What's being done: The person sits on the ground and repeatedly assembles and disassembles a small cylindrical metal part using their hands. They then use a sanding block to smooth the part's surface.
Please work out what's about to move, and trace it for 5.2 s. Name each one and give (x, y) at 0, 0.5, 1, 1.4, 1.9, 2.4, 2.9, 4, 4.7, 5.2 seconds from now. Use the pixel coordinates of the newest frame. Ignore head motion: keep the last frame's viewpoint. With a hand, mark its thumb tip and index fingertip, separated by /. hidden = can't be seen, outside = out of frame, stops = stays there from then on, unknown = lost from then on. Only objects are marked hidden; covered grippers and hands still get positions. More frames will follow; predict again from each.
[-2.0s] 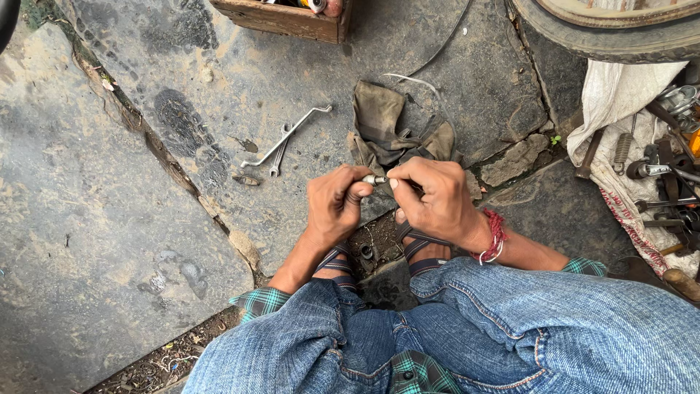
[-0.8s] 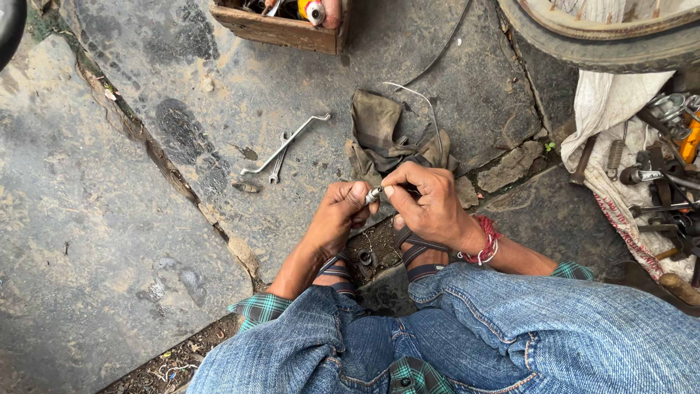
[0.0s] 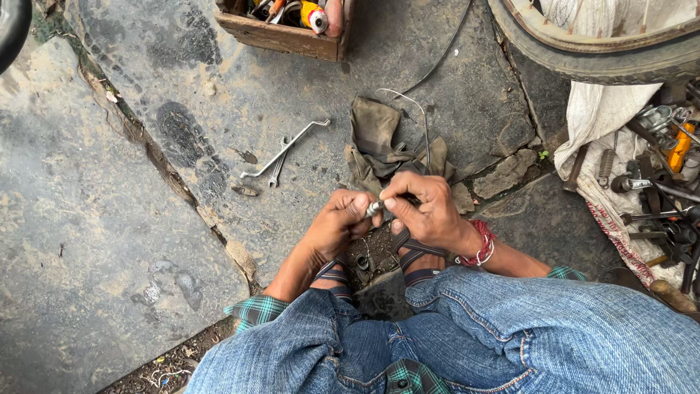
spark plug: (374, 208) (364, 186) (369, 185) (366, 199) (367, 184) (369, 194) (367, 187) (372, 186) (372, 199) (364, 189)
thin bent metal wire: (425, 125) (427, 136) (431, 134) (430, 127) (418, 140) (431, 128) (441, 130) (440, 125) (436, 121) (423, 138)
left hand: (362, 195)/(376, 223) (371, 189)/(361, 181) (365, 188)/(366, 183) (353, 185)/(365, 212) (367, 186)/(359, 178) (359, 188)/(367, 205) (373, 191)/(361, 187) (370, 190)/(371, 192) (362, 188)/(375, 212) (371, 186)/(355, 181)
right hand: (387, 199)/(386, 198) (386, 188)/(382, 188) (387, 187)/(384, 186) (382, 194)/(381, 196) (384, 186)/(379, 187) (384, 194)/(383, 193) (388, 187)/(386, 189) (388, 184)/(387, 183) (386, 189)/(386, 185) (380, 187)/(376, 190)

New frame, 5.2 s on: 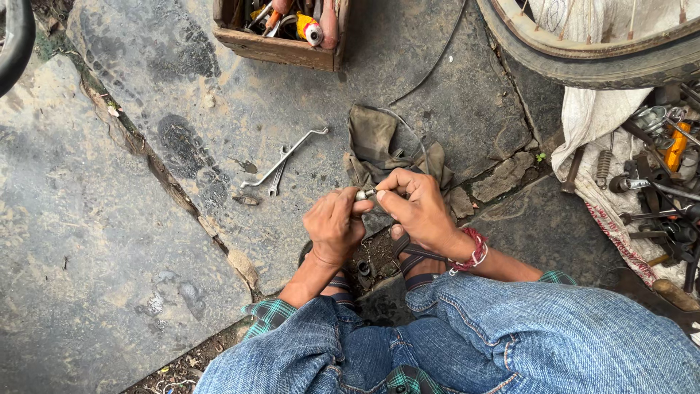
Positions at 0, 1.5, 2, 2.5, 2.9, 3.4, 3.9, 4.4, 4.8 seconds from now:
spark plug: (363, 195) (370, 210) (341, 189) (282, 237) (283, 224) (285, 215) stops
thin bent metal wire: (421, 143) (431, 127) (448, 128) (454, 118) (456, 120) (455, 119) (447, 117) (441, 112) (432, 110)
left hand: (370, 192)/(355, 188) (361, 191)/(374, 221) (338, 191)/(342, 198) (288, 229)/(278, 220) (283, 217)/(283, 211) (282, 211)/(279, 213) (279, 213)/(276, 219) (283, 212)/(276, 224) (287, 211)/(280, 217)
right hand: (380, 193)/(375, 196) (382, 195)/(383, 190) (396, 182)/(396, 178) (398, 183)/(398, 178) (397, 188)/(397, 183) (395, 192)/(394, 187) (388, 197)/(390, 193) (385, 200)/(385, 195) (382, 205)/(381, 202)

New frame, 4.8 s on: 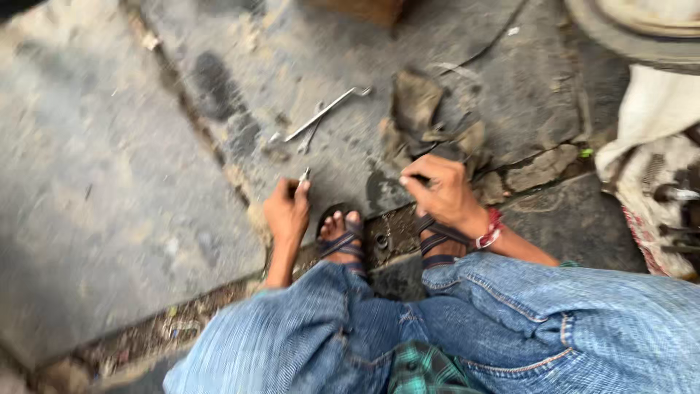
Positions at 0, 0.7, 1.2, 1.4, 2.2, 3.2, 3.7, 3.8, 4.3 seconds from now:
spark plug: (304, 176) (375, 167) (379, 170) (378, 168) (372, 167) (381, 179) (381, 170) (381, 171) (394, 193)
thin bent metal wire: (477, 88) (482, 101) (480, 100) (479, 99) (468, 112) (474, 117) (471, 108) stops
left hand: (307, 174)/(300, 178) (372, 172)/(380, 167) (376, 175)/(381, 168) (378, 175)/(382, 169) (375, 177)/(377, 163) (383, 187)/(385, 174) (380, 175)/(377, 165) (382, 176)/(380, 170) (387, 190)/(384, 214)

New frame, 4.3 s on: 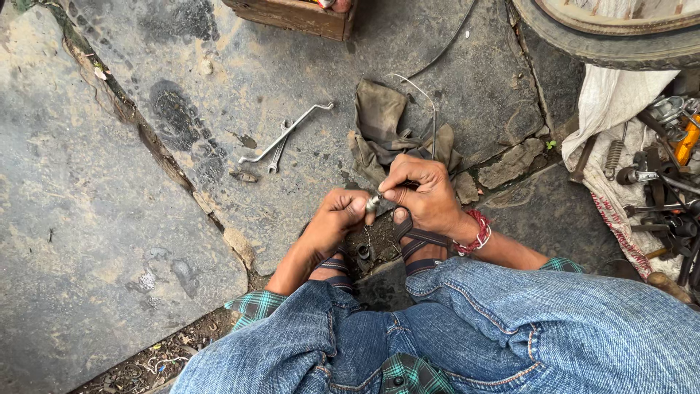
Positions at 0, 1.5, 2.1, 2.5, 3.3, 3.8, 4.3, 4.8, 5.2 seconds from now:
spark plug: (373, 202) (367, 187) (368, 195) (367, 187) (366, 184) (369, 203) (366, 182) (364, 185) (364, 178)
thin bent metal wire: (434, 113) (443, 111) (436, 114) (438, 116) (434, 123) (435, 117) (428, 127) (452, 114) (425, 126)
left hand: (366, 200)/(366, 224) (360, 183)/(365, 200) (364, 192)/(363, 215) (362, 185)/(359, 202) (363, 190)/(359, 184) (368, 205)/(369, 218) (362, 182)/(355, 182) (363, 187)/(367, 195) (364, 184)/(358, 174)

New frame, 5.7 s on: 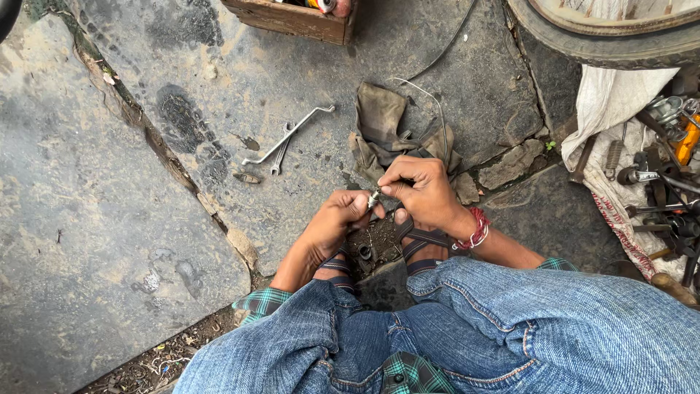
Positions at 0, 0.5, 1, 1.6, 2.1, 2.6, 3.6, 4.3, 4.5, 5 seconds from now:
spark plug: (373, 198) (363, 178) (372, 198) (364, 178) (369, 201) (363, 181) (363, 179) (311, 184) (289, 212) (286, 209)
thin bent metal wire: (442, 115) (437, 126) (447, 111) (440, 125) (450, 112) (439, 123) (436, 124) (461, 105) stops
left hand: (367, 196)/(379, 215) (356, 185)/(355, 176) (367, 191)/(376, 213) (357, 182)/(354, 174) (364, 190)/(373, 213) (359, 183)/(354, 183) (357, 182)/(354, 175) (311, 185)/(310, 184) (294, 209)/(289, 203) (286, 206)/(282, 208)
right hand: (384, 188)/(383, 183) (378, 185)/(378, 185) (391, 182)/(381, 179) (379, 186)/(376, 184) (393, 187)/(380, 178) (381, 190)/(379, 189) (380, 190)/(380, 192) (393, 177)/(394, 168) (394, 180)/(396, 173) (395, 183)/(395, 177)

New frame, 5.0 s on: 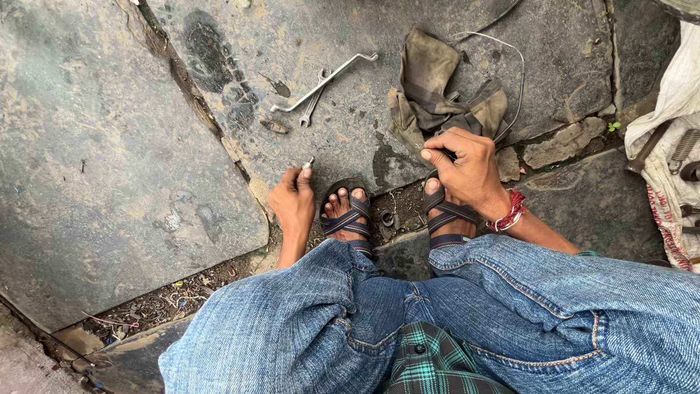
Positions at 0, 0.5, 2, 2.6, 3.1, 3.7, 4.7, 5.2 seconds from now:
spark plug: (307, 165) (305, 162) (376, 140) (387, 147) (386, 147) (395, 144) (423, 116) (420, 123)
thin bent metal wire: (523, 71) (520, 70) (494, 73) (478, 79) (475, 86) (482, 85) (498, 59) (501, 62)
left hand: (308, 162)/(304, 164) (309, 157)/(301, 167) (372, 147)/(383, 150) (381, 154)/(388, 151) (387, 155)/(386, 140) (399, 148)/(402, 140) (429, 109)/(424, 121) (427, 115)/(422, 124)
right hand: (427, 152)/(428, 146) (423, 156)/(426, 150) (409, 155)/(413, 145) (412, 154)/(408, 151) (414, 150)/(410, 151) (416, 143)/(416, 148) (425, 101)/(427, 93) (423, 110)/(421, 108)

